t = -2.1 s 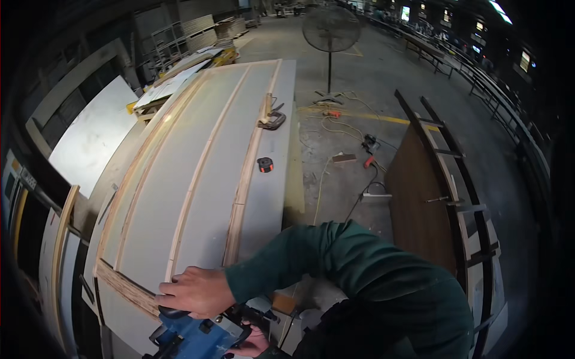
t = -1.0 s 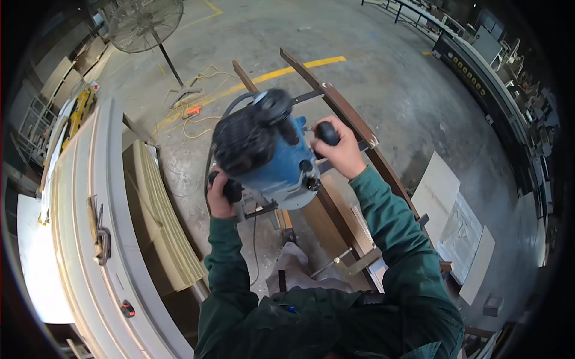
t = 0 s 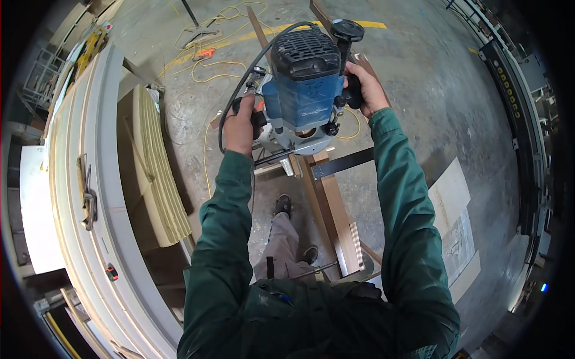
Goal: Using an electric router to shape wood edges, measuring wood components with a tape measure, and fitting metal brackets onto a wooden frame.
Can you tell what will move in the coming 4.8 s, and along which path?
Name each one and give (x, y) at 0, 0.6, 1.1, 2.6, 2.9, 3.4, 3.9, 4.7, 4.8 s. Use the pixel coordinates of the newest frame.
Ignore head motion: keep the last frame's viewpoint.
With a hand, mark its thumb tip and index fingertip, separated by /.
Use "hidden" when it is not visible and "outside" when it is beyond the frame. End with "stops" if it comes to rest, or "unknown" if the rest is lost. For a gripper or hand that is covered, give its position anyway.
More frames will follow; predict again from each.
blue electric plunge router: (304, 92) (304, 101) (306, 108) (310, 91) (314, 89) (317, 92) (314, 97) (315, 107) (314, 107)
left hand: (249, 95)/(255, 105) (249, 105)/(252, 110) (253, 108)/(259, 116) (258, 88)/(262, 92) (259, 85)/(263, 91) (261, 87)/(267, 97) (259, 94)/(264, 99) (259, 106)/(265, 115) (257, 107)/(264, 116)
right hand: (351, 63)/(341, 73) (354, 72)/(344, 84) (357, 75)/(345, 74) (357, 65)/(350, 71) (361, 64)/(354, 70) (364, 65)/(356, 71) (361, 67)/(354, 77) (363, 78)/(354, 85) (363, 79)/(353, 85)

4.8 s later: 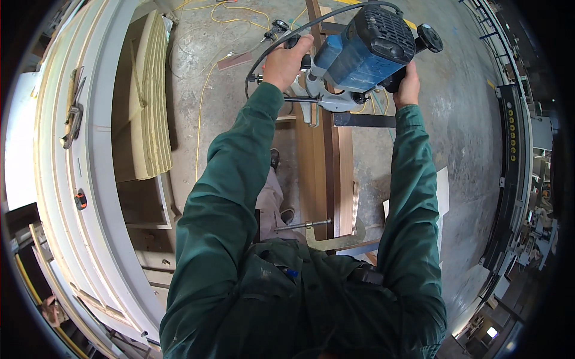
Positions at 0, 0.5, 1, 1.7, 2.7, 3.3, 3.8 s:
blue electric plunge router: (359, 60) (357, 60) (357, 63) (357, 56) (359, 47) stops
left hand: (310, 38)/(309, 51) (307, 39)/(304, 55) (306, 44)/(302, 54) (311, 32)/(308, 39) (313, 21)/(308, 32) (315, 27)/(313, 35) (312, 28)/(310, 37)
right hand: (409, 56)/(397, 58) (408, 56)/(395, 49) (407, 59)/(393, 53) (406, 54)/(394, 55) (409, 47)/(395, 50) (408, 42)/(396, 43) (407, 42)/(394, 44)

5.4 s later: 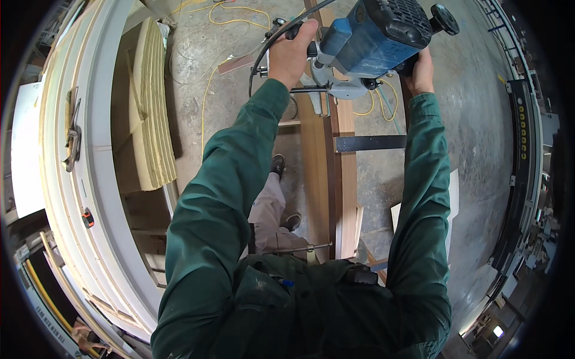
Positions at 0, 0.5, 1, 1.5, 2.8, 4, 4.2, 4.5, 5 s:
blue electric plunge router: (372, 47) (370, 50) (367, 60) (362, 61) (359, 65) (350, 56) (352, 52) (354, 51) (352, 56)
left hand: (312, 24)/(310, 36) (313, 32)/(313, 43) (312, 41)/(309, 52) (306, 45)/(301, 61) (301, 43)/(299, 53) (294, 38)/(292, 45) (295, 38)/(292, 44) (294, 38)/(293, 46) (297, 40)/(295, 49)
right hand: (419, 38)/(404, 33) (421, 44)/(406, 38) (421, 50)/(405, 44) (418, 52)/(403, 46) (412, 64)/(396, 56) (404, 52)/(389, 45) (406, 49)/(391, 41) (406, 47)/(391, 39) (408, 53)/(392, 46)

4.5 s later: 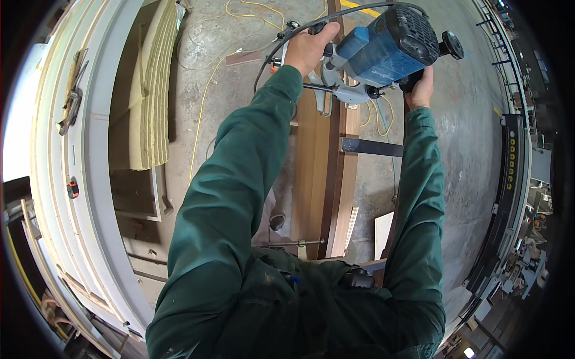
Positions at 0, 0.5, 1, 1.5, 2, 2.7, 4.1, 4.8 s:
left hand: (335, 29)/(329, 38) (336, 32)/(330, 41) (337, 33)/(330, 43) (336, 33)/(328, 45) (341, 27)/(332, 37) (341, 31)/(333, 43) (338, 37)/(330, 51) (343, 33)/(334, 43)
right hand: (428, 60)/(415, 52) (429, 65)/(415, 58) (430, 69)/(413, 62) (429, 72)/(413, 64) (428, 65)/(415, 58) (432, 62)/(418, 54) (428, 68)/(416, 59) (430, 64)/(418, 54)

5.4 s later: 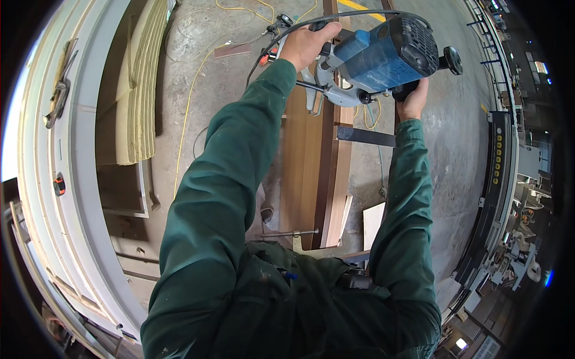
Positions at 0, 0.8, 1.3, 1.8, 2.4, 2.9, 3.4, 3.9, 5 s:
left hand: (340, 29)/(330, 37) (344, 18)/(336, 36) (341, 30)/(333, 38) (344, 31)/(336, 39) (344, 30)/(336, 34) (337, 38)/(330, 46) (339, 40)/(328, 53) (337, 37)/(326, 49) (341, 26)/(329, 37)

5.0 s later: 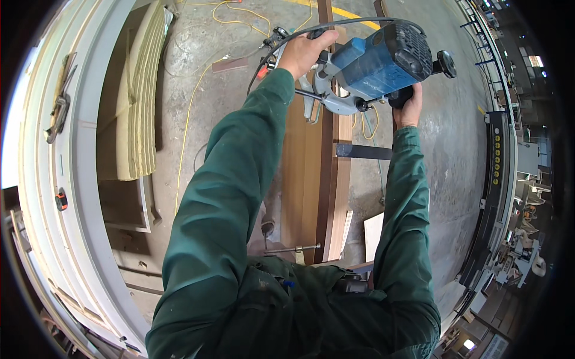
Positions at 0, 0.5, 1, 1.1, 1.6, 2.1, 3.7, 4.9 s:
blue electric plunge router: (373, 69) (382, 63) (373, 98) (323, 112) (117, 338) (79, 323) (91, 336) (91, 336)
left hand: (337, 35)/(326, 47) (339, 40)/(332, 47) (297, 56)/(296, 61) (240, 92)/(246, 93) (112, 278)/(125, 271) (95, 302)/(98, 296) (53, 272)/(53, 272) (175, 334)/(183, 332)
right hand: (417, 80)/(405, 72) (416, 86)/(407, 76) (429, 130)/(430, 119) (410, 126)/(417, 113) (163, 232)/(163, 225) (76, 271)/(74, 261) (191, 314)/(198, 307) outside

